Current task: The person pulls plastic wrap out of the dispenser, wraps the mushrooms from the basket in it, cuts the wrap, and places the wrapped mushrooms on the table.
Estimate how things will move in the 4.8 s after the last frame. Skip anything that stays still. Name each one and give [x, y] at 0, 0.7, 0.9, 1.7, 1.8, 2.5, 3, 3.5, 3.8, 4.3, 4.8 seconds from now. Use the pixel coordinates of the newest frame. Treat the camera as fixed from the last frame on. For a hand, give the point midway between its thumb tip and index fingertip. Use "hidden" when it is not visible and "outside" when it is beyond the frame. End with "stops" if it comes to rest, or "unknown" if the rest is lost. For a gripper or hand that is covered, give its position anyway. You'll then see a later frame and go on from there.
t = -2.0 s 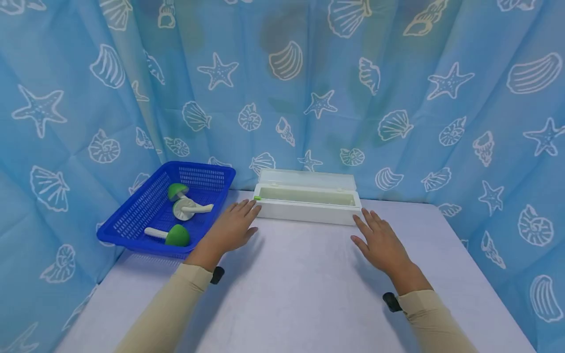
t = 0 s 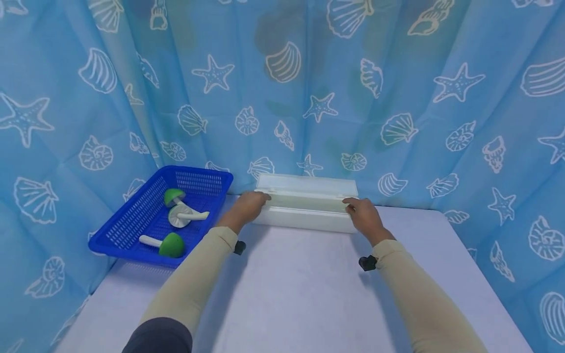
clear plastic wrap sheet: [306, 200] [307, 199] [306, 199] [308, 200] [307, 200] [308, 196] [309, 193] [309, 190] [309, 188] [308, 184] [311, 182]
left hand: [271, 199] [271, 196] [269, 195] [267, 195] [267, 195] [266, 187] [267, 179] [267, 174] [264, 173] [264, 165] [264, 157]
right hand: [346, 204] [346, 205] [346, 204] [355, 202] [356, 203] [358, 195] [361, 187] [363, 178] [362, 174] [363, 162] [368, 156]

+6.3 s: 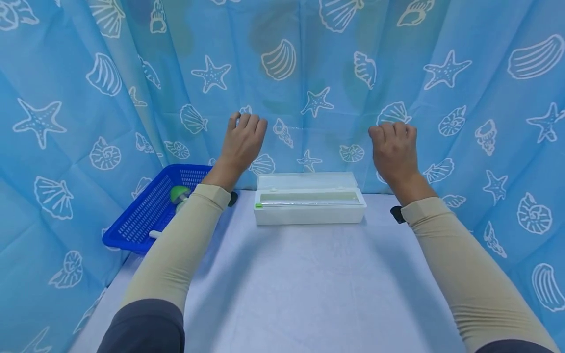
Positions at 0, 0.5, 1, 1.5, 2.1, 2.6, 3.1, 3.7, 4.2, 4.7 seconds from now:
clear plastic wrap sheet: [314, 163] [316, 157] [316, 157] [317, 156] [330, 190] [328, 244] [318, 262] [318, 268] [313, 263] [313, 263]
left hand: [265, 126] [264, 119] [262, 114] [261, 113] [275, 186] [276, 291] [271, 317] [274, 328] [261, 208] [253, 197]
right hand: [375, 131] [379, 122] [380, 114] [386, 112] [405, 161] [404, 269] [372, 335] [375, 338] [377, 215] [370, 198]

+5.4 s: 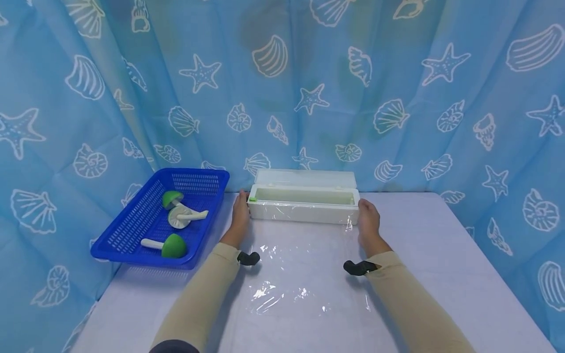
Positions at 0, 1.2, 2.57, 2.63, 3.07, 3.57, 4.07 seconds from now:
green-capped toy mushroom: [168, 246] [168, 246] [168, 246] [168, 246] [168, 246] [164, 263] [170, 243]
left hand: [253, 191] [226, 182] [177, 229] [177, 232] [170, 243] [167, 248] [173, 233]

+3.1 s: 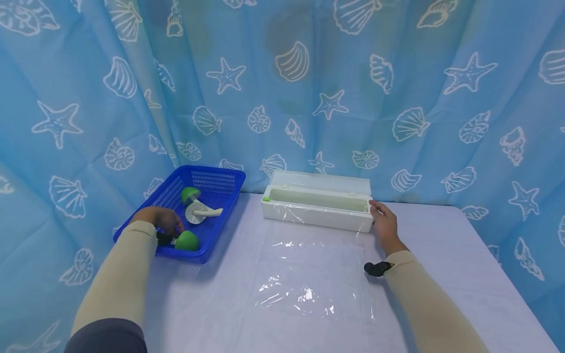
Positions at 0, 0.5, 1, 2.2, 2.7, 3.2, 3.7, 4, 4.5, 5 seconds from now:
green-capped toy mushroom: [180, 241] [182, 241] [188, 223] [230, 210] [254, 215] [272, 228] [288, 240] [302, 246] [321, 257] [327, 263]
left hand: [188, 234] [184, 238] [191, 223] [232, 211] [255, 216] [272, 228] [288, 239] [300, 246] [318, 256] [325, 257]

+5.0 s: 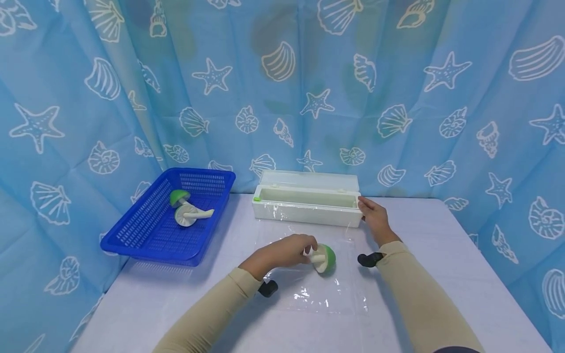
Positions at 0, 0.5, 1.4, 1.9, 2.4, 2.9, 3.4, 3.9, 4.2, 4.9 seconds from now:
clear plastic wrap sheet: [309, 267] [309, 267] [309, 267] [309, 267] [309, 267] [309, 260] [310, 254] [311, 247] [310, 244] [308, 243]
left hand: [317, 254] [316, 261] [304, 253] [272, 260] [268, 293] [263, 292] [268, 275] [275, 247] [274, 239] [273, 246]
right hand: [362, 199] [361, 198] [364, 197] [368, 223] [357, 278] [361, 307] [361, 287] [354, 257] [351, 245] [350, 248]

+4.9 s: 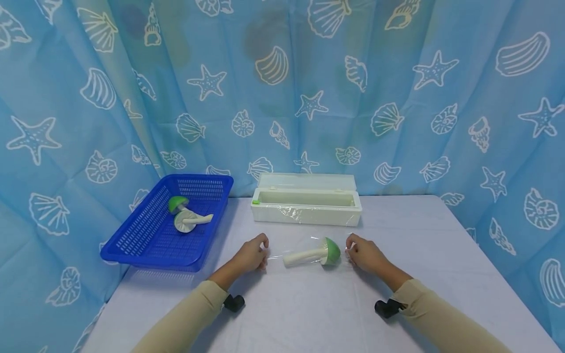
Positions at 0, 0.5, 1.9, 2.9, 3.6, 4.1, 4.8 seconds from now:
clear plastic wrap sheet: [307, 243] [309, 242] [308, 232] [309, 226] [308, 224] [305, 224] [298, 225]
green-capped toy mushroom: [318, 254] [318, 253] [317, 239] [315, 231] [315, 228] [313, 228] [308, 231]
left hand: [273, 248] [279, 254] [282, 241] [288, 231] [292, 231] [287, 228] [265, 206]
right hand: [349, 247] [343, 252] [345, 239] [335, 224] [331, 226] [329, 225] [318, 216]

